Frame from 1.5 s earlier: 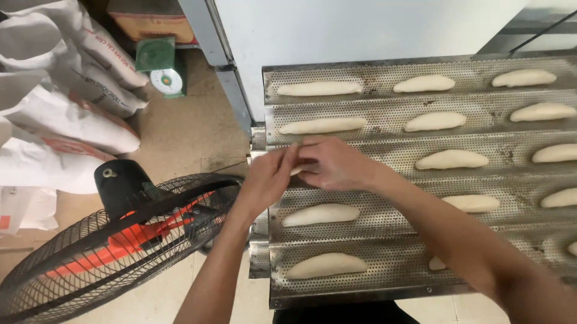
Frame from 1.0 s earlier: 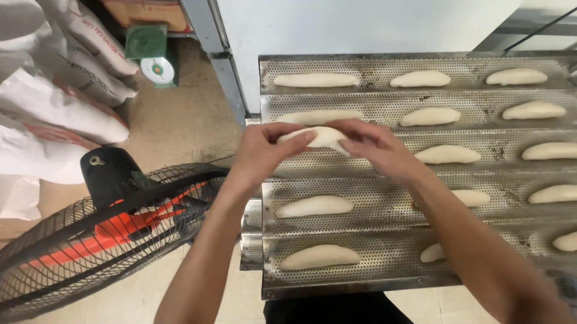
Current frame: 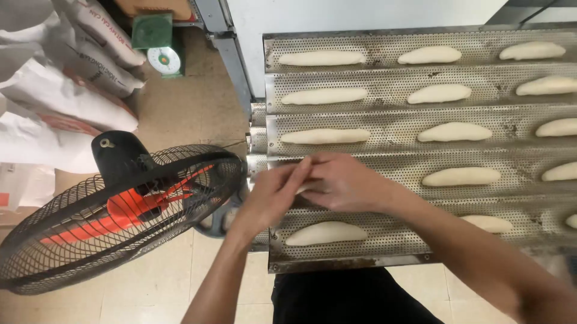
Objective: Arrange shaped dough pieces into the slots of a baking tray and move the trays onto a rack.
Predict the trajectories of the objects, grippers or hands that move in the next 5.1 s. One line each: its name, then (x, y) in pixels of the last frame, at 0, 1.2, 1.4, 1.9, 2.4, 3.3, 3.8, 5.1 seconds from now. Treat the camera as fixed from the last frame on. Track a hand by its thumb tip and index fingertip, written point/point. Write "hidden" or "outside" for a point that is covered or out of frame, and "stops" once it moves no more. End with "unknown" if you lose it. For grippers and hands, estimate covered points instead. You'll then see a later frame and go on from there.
white dough piece: (308, 186) (331, 183) stops
white dough piece: (326, 233) (326, 233) (326, 233) (326, 233) (338, 231) stops
white dough piece: (430, 55) (430, 55) (430, 55) (430, 55) hidden hidden (430, 54) (444, 57)
left hand: (313, 160)/(321, 176) (297, 188)/(279, 178) (293, 204)/(286, 192) (327, 246)/(321, 226) (319, 240)/(313, 224) (317, 217)/(311, 205) (442, 29)/(429, 48) (405, 60)/(396, 51)
right hand: (302, 198)/(297, 187) (375, 189)/(369, 177) (341, 222)/(333, 210) (344, 249)/(341, 227) (366, 241)/(361, 221) (436, 173)/(421, 162) (423, 63)/(418, 64) (487, 50)/(484, 44)

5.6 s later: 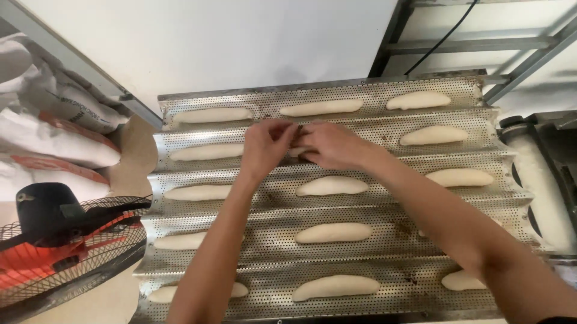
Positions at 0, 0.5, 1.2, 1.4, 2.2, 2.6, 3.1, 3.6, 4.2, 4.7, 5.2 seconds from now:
white dough piece: (305, 147) (321, 142) stops
white dough piece: (332, 186) (332, 186) (332, 186) (332, 186) (332, 184) (330, 172) (327, 184) stops
left hand: (298, 126)/(297, 124) (323, 138)/(319, 130) (287, 147)/(284, 142) (288, 144)/(289, 140) (332, 169)/(334, 179) (333, 174)/(326, 159) (303, 182)/(301, 171) (288, 189)/(285, 180) (338, 236)/(334, 229) (314, 226)/(310, 215) (297, 237)/(278, 230)
right hand: (301, 159)/(292, 150) (328, 154)/(325, 139) (362, 141)/(360, 133) (362, 142)/(359, 135) (319, 198)/(316, 191) (348, 183)/(337, 160) (353, 190)/(350, 176) (365, 191)/(363, 175) (343, 247)/(335, 226) (368, 232)/(361, 216) (376, 235)/(372, 225)

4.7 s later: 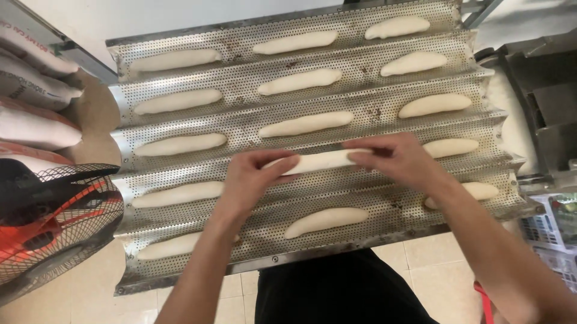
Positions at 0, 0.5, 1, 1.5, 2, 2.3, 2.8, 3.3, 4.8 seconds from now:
white dough piece: (319, 161) (317, 173) stops
white dough piece: (326, 221) (326, 221) (312, 230) (331, 223) (322, 225) (323, 224) (332, 219) stops
white dough piece: (398, 27) (398, 27) (398, 27) (398, 27) (398, 27) (398, 27) (398, 27) (387, 26) (416, 23)
left hand: (299, 160)/(294, 154) (283, 179)/(263, 177) (284, 215)/(281, 209) (332, 234)/(328, 222) (301, 235)/(297, 224) (293, 240)/(276, 230) (362, 138)/(346, 168) outside/(378, 19) (379, 28)/(379, 17)
right hand: (354, 164)/(346, 150) (362, 168)/(356, 160) (295, 242)/(292, 230) (341, 234)/(334, 217) (356, 227)/(350, 212) (362, 225)/(356, 211) (417, 74)/(410, 69) (387, 33)/(383, 19) (462, 14)/(457, 1)

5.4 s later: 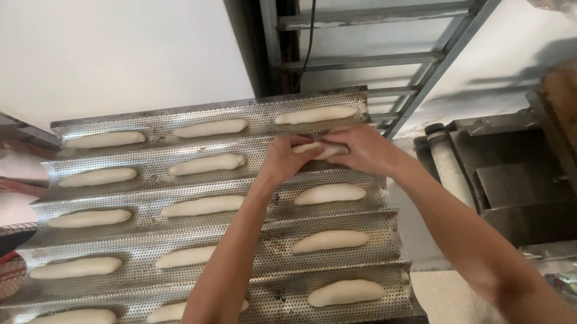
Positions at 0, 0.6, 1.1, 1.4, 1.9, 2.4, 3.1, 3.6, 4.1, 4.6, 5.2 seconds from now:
white dough piece: (330, 193) (330, 193) (330, 193) (330, 193) (321, 196) (339, 179) (331, 191) stops
white dough piece: (330, 240) (330, 240) (330, 240) (330, 240) (330, 240) (330, 240) (330, 240) (335, 241) (342, 228) (339, 239) (339, 244)
white dough piece: (345, 293) (345, 293) (345, 293) (345, 293) (345, 293) (345, 293) (345, 293) (345, 293) (345, 293) (345, 293) (327, 294)
left hand: (323, 147)/(314, 144) (313, 143)/(310, 134) (289, 156)/(286, 151) (289, 153)/(285, 147) (317, 179)/(318, 191) (328, 181)/(324, 171) (293, 198)/(291, 191) (324, 232)/(325, 222) (342, 234)/(333, 206) (312, 246)/(304, 238) (316, 295)/(310, 279)
right hand: (324, 161)/(319, 144) (344, 143)/(341, 132) (358, 148)/(356, 140) (360, 151)/(355, 141) (309, 210)/(310, 200) (358, 186)/(346, 169) (371, 195)/(366, 180) (320, 259)/(315, 248) (359, 237)/(349, 217) (370, 242)/(368, 230) (323, 318)/(320, 303)

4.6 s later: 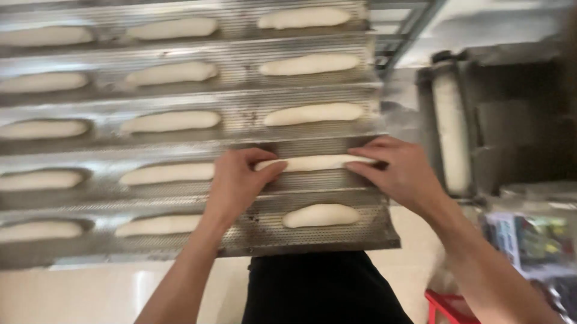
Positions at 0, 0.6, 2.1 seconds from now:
white dough piece: (321, 215) (298, 217) (318, 207)
left hand: (284, 167)/(277, 160) (283, 215)/(278, 199) (273, 221)/(268, 211)
right hand: (349, 166)/(348, 153) (291, 237)/(288, 223) (363, 222)/(361, 207)

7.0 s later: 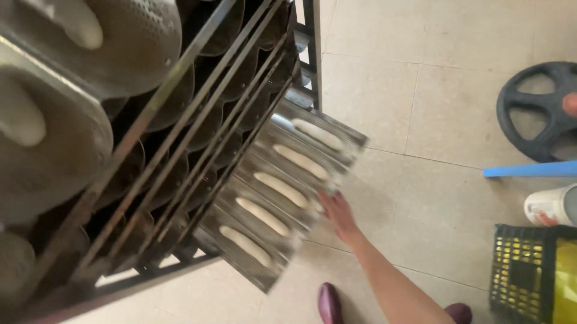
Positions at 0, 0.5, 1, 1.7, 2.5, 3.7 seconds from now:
perforated metal baguette tray: (266, 184) (259, 167) hidden hidden hidden hidden
right hand: (319, 191)/(326, 190) (294, 171)/(303, 188) outside unknown

